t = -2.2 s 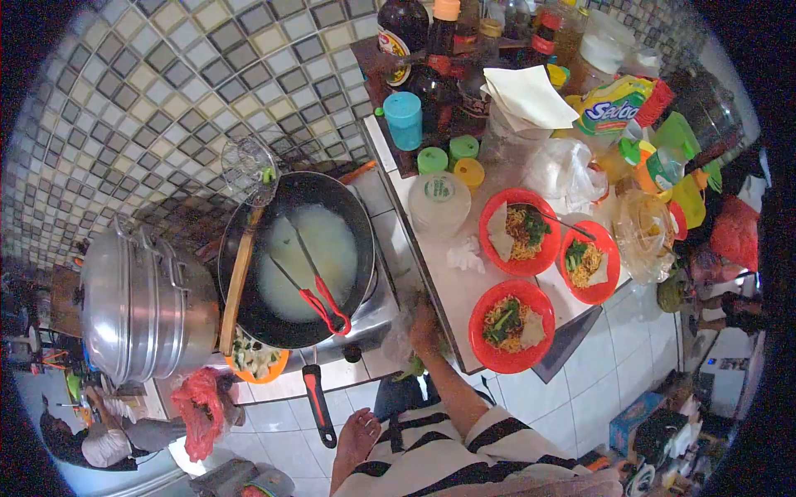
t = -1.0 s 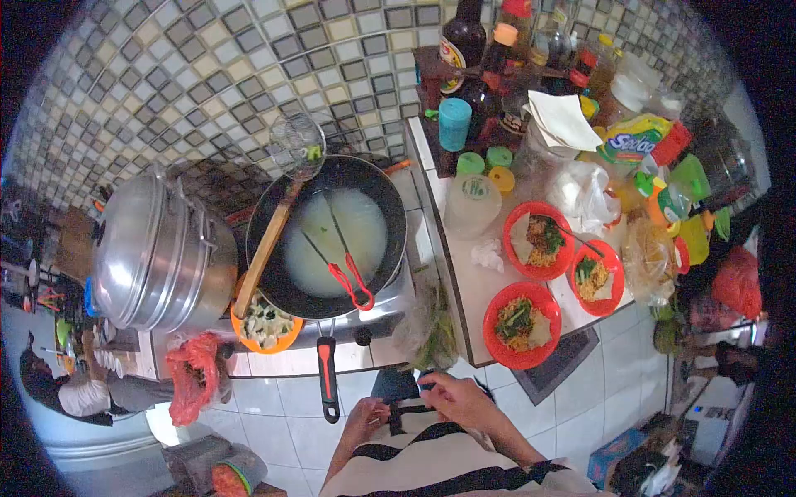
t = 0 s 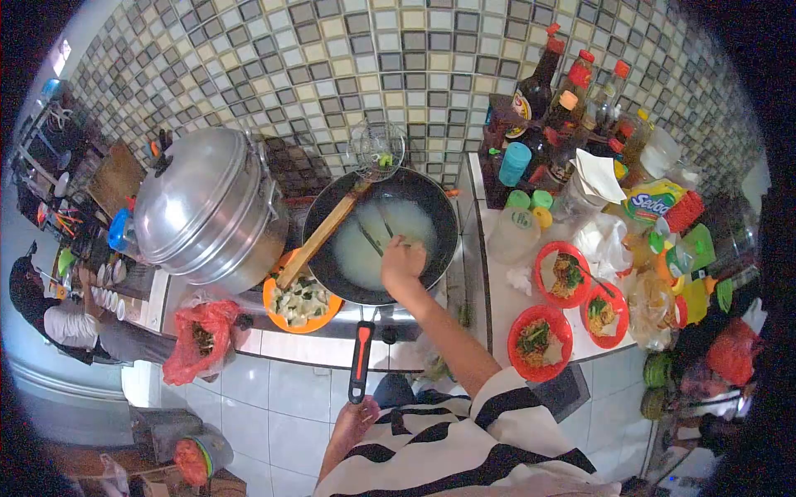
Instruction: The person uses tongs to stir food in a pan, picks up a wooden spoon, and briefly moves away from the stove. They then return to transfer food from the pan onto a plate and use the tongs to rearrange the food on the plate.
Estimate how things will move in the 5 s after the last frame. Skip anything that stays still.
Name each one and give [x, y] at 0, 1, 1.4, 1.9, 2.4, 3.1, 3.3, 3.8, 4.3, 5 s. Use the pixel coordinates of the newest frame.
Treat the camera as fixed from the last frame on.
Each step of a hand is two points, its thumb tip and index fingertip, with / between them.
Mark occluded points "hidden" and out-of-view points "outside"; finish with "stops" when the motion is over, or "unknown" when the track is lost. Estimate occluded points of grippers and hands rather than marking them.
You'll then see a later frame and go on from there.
metal tongs with red handles: [388, 244] [465, 290] [463, 338] [456, 351] [456, 352] [455, 350] [453, 350] [454, 358] [460, 368] [462, 368]
left hand: [362, 399]/[369, 399] [452, 354]/[452, 340] [440, 350]/[442, 334] [422, 365]/[423, 349] [422, 370]/[422, 355] [423, 370]/[424, 358] [423, 371]/[425, 359] [424, 370]/[425, 360] [426, 371]/[429, 359] [396, 402]/[400, 399]
right hand: [395, 253]/[401, 241] [486, 335]/[499, 327] [471, 374]/[472, 371] [461, 380]/[473, 377] [459, 380]/[471, 378] [461, 373]/[467, 378] [459, 371]/[463, 376] [464, 377]/[459, 385] [473, 400]/[468, 408] [471, 405]/[467, 416]

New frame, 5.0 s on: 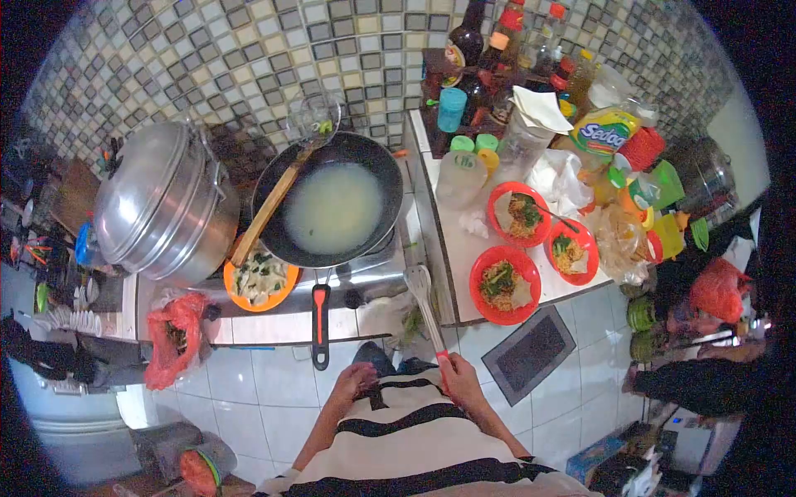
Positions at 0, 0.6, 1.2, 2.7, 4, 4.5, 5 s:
metal tongs with red handles: [430, 323] [403, 363] [402, 350] [392, 347] [395, 355] [394, 351] [376, 367]
wire skimmer with wooden handle: [284, 184] [284, 184] [284, 184] [284, 184] [286, 182] [290, 182] [261, 215]
left hand: [368, 366]/[372, 364] [361, 348]/[358, 343] [351, 327]/[356, 320] [333, 361]/[336, 358] [253, 261]/[236, 239] [241, 258]/[229, 249] [214, 309]/[205, 305]
right hand: [442, 358]/[441, 370] [421, 382]/[432, 385] [417, 361]/[429, 370] [423, 363]/[429, 362] [421, 370]/[425, 370] [426, 369]/[429, 365] [406, 381]/[410, 377]

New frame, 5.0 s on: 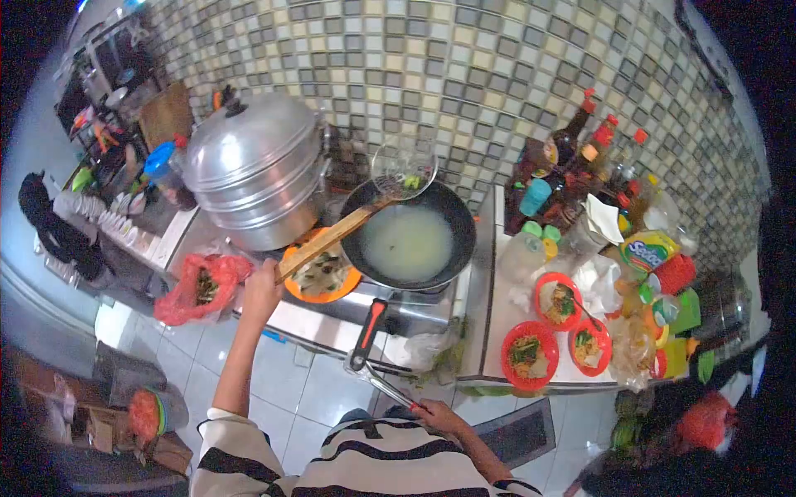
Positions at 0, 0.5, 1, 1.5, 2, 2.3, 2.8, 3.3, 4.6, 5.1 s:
metal tongs with red handles: [392, 390] [324, 404] [239, 410] [136, 368] [90, 342] [79, 336] [79, 340] [84, 335] [267, 421] [442, 345]
wire skimmer with wooden handle: [353, 220] [226, 301] [150, 408] [132, 404] [101, 382] [82, 373] [77, 367] [86, 366] [307, 295] [396, 255]
left hand: [280, 277]/[274, 270] [183, 393]/[175, 386] [159, 475]/[154, 472] [139, 454]/[135, 454] [104, 417]/[104, 419] [90, 399]/[93, 405] [83, 382]/[84, 383] [94, 381]/[96, 386] [200, 325]/[200, 314] [291, 295]/[292, 283]
right hand: [414, 411]/[417, 410] [351, 426]/[357, 429] [264, 425]/[272, 430] [146, 374]/[153, 368] [95, 347]/[101, 340] [84, 339]/[90, 336] [82, 341]/[87, 339] [86, 338]/[93, 340] [234, 444]/[238, 445] [402, 390]/[398, 393]

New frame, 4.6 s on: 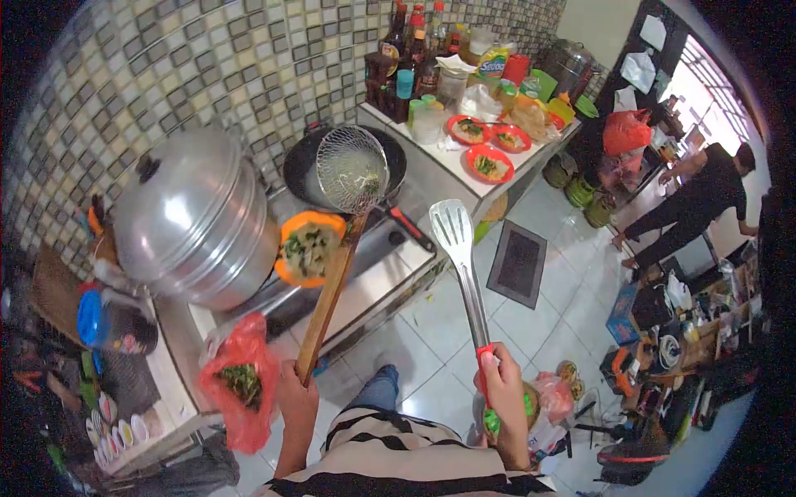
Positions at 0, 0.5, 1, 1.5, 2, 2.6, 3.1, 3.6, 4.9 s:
metal tongs with red handles: [471, 304] [467, 169] [478, 134] [397, 136] [371, 160] [405, 137] [418, 158] [421, 154] [417, 149]
wire skimmer with wooden handle: [343, 257] [365, 168] [367, 148] [351, 152] [339, 150] [345, 152] [325, 143] [314, 153] [312, 158]
left hand: [307, 375]/[297, 366] [341, 261]/[330, 254] [388, 232]/[386, 237] [389, 234]/[387, 241] [375, 233]/[374, 239] [377, 232]/[373, 242] [344, 200]/[334, 211] [327, 205]/[312, 216] [309, 271]/[303, 278]
right hand: [483, 354]/[480, 359] [485, 201]/[482, 210] [500, 149]/[496, 160] [419, 144]/[429, 148] [383, 165]/[392, 162] [432, 145]/[442, 152] [443, 162]/[450, 174] [445, 158]/[453, 173] [442, 151]/[443, 166]

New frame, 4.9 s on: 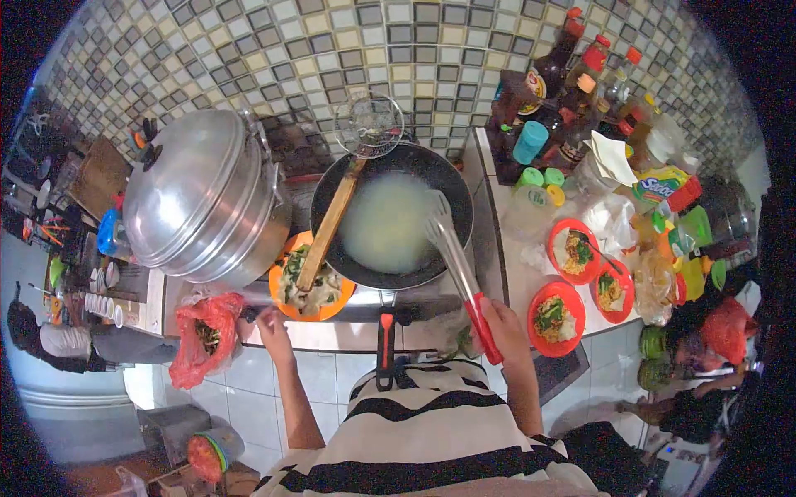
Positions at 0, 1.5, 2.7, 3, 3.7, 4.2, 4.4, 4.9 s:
metal tongs with red handles: [461, 271] [430, 274] [420, 281] [394, 305] [430, 318] [436, 339] [442, 335] [475, 317]
orange plate of dumplings and greens: [311, 281] [313, 289] [308, 335] [286, 351] [308, 339] [318, 342] stops
left hand: [276, 313]/[272, 311] [323, 331]/[303, 321] [300, 377]/[284, 360] [270, 399]/[258, 377] [275, 397]/[258, 365] [283, 398]/[265, 362] [283, 398]/[267, 361] [288, 401]/[272, 365]
right hand: [485, 300]/[475, 314] [462, 302]/[449, 323] [463, 323]/[460, 321] [473, 331]/[479, 297] [524, 290]/[509, 274] [532, 317]/[524, 307] [535, 309]/[530, 299] [559, 313]/[559, 289]

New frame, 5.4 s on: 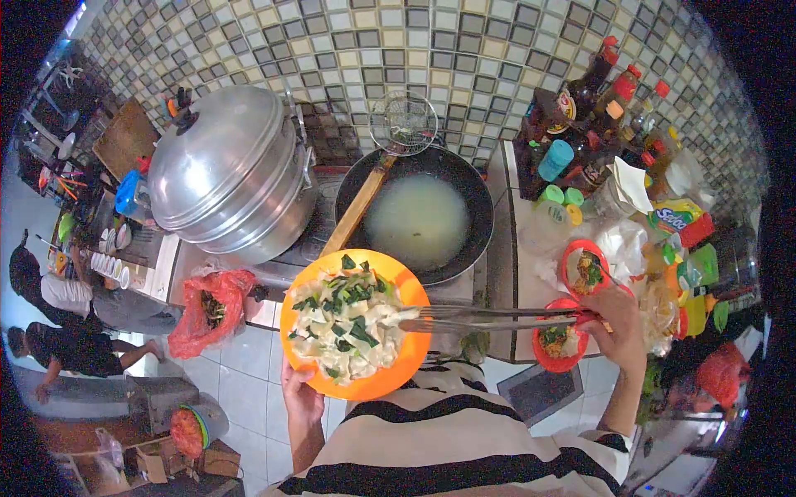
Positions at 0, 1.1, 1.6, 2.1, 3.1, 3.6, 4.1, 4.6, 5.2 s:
metal tongs with red handles: [504, 318] [481, 242] [506, 218] [496, 230] [445, 259] [424, 267] [397, 313] [372, 318] [376, 329]
orange plate of dumplings and greens: [356, 324] [333, 330] [311, 338] [319, 321] [325, 274] [325, 284] [308, 316] [305, 333] [306, 335]
left hand: [311, 373]/[299, 339] [302, 386]/[287, 358] [300, 393]/[277, 369] [310, 365]/[295, 348] [310, 311]/[296, 291] [312, 323]/[297, 303] [296, 361]/[279, 340] [296, 384]/[274, 362] [302, 387]/[276, 365]
right hand: [578, 332]/[586, 303] [517, 258]/[523, 246] [536, 249]/[550, 248] [521, 269]/[524, 273] [463, 290]/[488, 293] [466, 309]/[478, 308] [450, 333]/[459, 323] [421, 342]/[441, 332] [417, 356]/[443, 351]

